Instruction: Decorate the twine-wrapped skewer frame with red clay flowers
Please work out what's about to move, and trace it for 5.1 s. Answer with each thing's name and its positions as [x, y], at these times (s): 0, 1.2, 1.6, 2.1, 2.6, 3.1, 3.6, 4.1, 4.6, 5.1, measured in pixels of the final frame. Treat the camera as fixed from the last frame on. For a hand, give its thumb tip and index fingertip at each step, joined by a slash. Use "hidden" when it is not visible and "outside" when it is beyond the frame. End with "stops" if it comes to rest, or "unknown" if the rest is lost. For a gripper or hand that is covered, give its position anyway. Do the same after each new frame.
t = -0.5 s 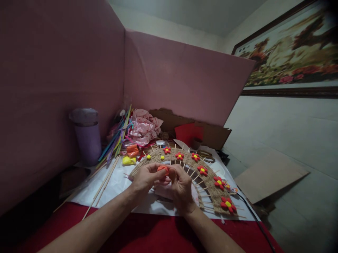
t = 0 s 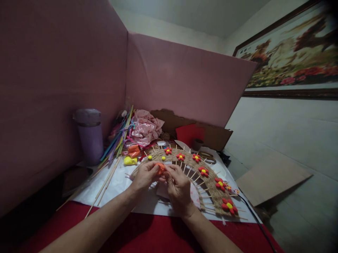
left hand: [164, 164]/[164, 165] [166, 169]/[167, 165] [163, 165]/[166, 165] [166, 167]/[163, 167] [167, 171]/[167, 166] [163, 165]/[162, 165] [167, 170]/[164, 168] [164, 166]/[163, 166] [163, 165]/[160, 167] [168, 172]/[166, 165]
right hand: [167, 173]/[162, 164] [169, 171]/[164, 168] [168, 171]/[165, 170] [165, 173]/[163, 173] stops

